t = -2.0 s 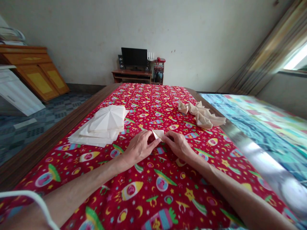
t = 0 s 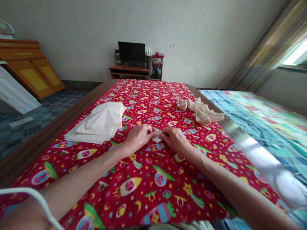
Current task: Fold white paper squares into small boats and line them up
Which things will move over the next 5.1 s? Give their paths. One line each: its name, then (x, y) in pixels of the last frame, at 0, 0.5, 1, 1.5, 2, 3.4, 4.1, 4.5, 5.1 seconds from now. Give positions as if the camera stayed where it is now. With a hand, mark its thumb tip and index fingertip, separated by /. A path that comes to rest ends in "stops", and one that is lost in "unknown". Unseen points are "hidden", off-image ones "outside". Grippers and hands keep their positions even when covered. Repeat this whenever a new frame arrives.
white paper folded into a boat: (157, 136) (157, 137) (158, 137) (158, 137) (157, 137) (160, 128) (159, 133) (165, 133) hidden
left hand: (156, 134)/(150, 136) (153, 137)/(151, 139) (153, 135)/(150, 139) (156, 135)/(148, 137) (150, 134)/(148, 135) (152, 124)/(151, 125) (146, 131)/(147, 130) (154, 142)/(165, 134) (158, 146)/(163, 136)
right hand: (161, 135)/(164, 137) (163, 138)/(166, 143) (162, 136)/(164, 140) (159, 136)/(165, 137) (162, 137)/(165, 137) (168, 126)/(168, 130) (171, 129)/(172, 133) (172, 130)/(172, 132) (162, 148)/(159, 134)

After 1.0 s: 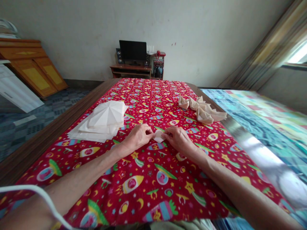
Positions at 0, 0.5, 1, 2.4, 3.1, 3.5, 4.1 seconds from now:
white paper folded into a boat: (159, 136) (159, 136) (159, 136) (162, 127) (161, 132) (166, 132) hidden
left hand: (155, 134)/(151, 137) (157, 134)/(150, 136) (152, 133)/(150, 133) (154, 123)/(153, 124) (148, 129)/(148, 128) (156, 141)/(167, 133) (160, 145)/(165, 135)
right hand: (163, 135)/(166, 139) (161, 135)/(166, 136) (164, 136)/(166, 136) (170, 125)/(170, 129) (173, 128)/(174, 132) (173, 128)/(174, 130) (164, 146)/(161, 132)

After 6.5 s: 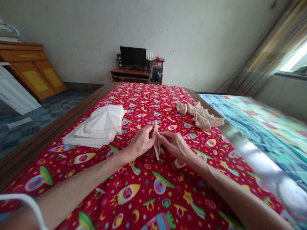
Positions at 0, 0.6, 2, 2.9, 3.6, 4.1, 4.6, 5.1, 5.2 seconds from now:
white paper folded into a boat: (157, 140) (161, 141) (162, 138) (207, 114) hidden hidden hidden hidden hidden
left hand: (156, 135)/(159, 131) (157, 139)/(162, 130) (161, 133)/(161, 128) (155, 138)/(162, 134) (155, 139)/(162, 139) stops
right hand: (159, 137)/(158, 142) (164, 138)/(169, 144) (165, 137)/(163, 136) (208, 115)/(207, 116) (206, 118)/(203, 117) (203, 121)/(201, 120) unknown

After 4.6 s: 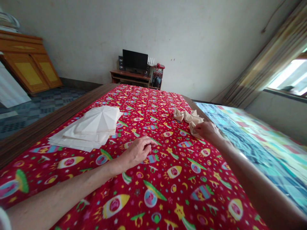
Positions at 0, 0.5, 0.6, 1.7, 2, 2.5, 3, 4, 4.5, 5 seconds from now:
creased white paper square: (99, 119) (99, 119) (99, 119) (99, 119) (99, 119) (103, 115) (102, 115) stops
left hand: (150, 145)/(157, 146) (150, 146)/(157, 147) (150, 146)/(157, 148) (143, 136)/(151, 137) (112, 130)/(111, 119) (111, 130)/(108, 126) (109, 130)/(108, 128) (109, 128)/(109, 127) unknown

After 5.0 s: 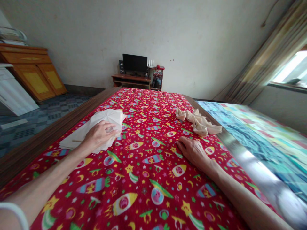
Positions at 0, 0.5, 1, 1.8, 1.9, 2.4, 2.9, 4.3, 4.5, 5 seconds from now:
creased white paper square: (108, 119) (108, 118) (109, 119) (112, 121) (111, 121) (110, 122) hidden (159, 147) (159, 149) (158, 144)
left hand: (117, 131)/(116, 126) (119, 132)/(116, 124) (115, 129)/(115, 127) (119, 132)/(114, 135) (121, 135)/(116, 127) (119, 136)/(118, 131) unknown
right hand: (178, 142)/(181, 147) (178, 142)/(181, 148) (178, 142)/(181, 148) (178, 142)/(181, 148) (178, 142)/(181, 148) (178, 142)/(182, 147) (178, 143)/(181, 147) (176, 160)/(167, 159) (174, 166)/(165, 161) (172, 152)/(173, 157)

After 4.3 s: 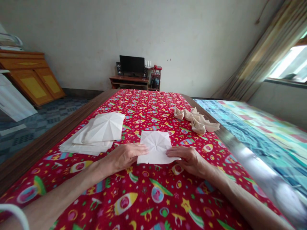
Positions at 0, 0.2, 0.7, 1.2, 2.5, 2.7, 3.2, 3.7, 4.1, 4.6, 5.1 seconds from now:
creased white paper square: (156, 146) (156, 148) (156, 144) (155, 141) stops
left hand: (141, 156)/(151, 154) (141, 159)/(150, 157) (144, 152)/(142, 155) (143, 143)/(139, 150) (145, 145)/(154, 144) (145, 147)/(155, 146) (155, 155)/(162, 147) (158, 159)/(164, 148) (158, 159)/(163, 150) (154, 157)/(160, 147) (155, 158)/(160, 148)
right hand: (175, 159)/(166, 158) (173, 165)/(164, 160) (170, 151)/(172, 156) (169, 144)/(173, 150) (169, 141)/(172, 145) (169, 142)/(172, 145) (168, 141)/(171, 144) (169, 141)/(171, 144) (169, 141)/(171, 143) (166, 142)/(172, 148) (166, 153)/(161, 145)

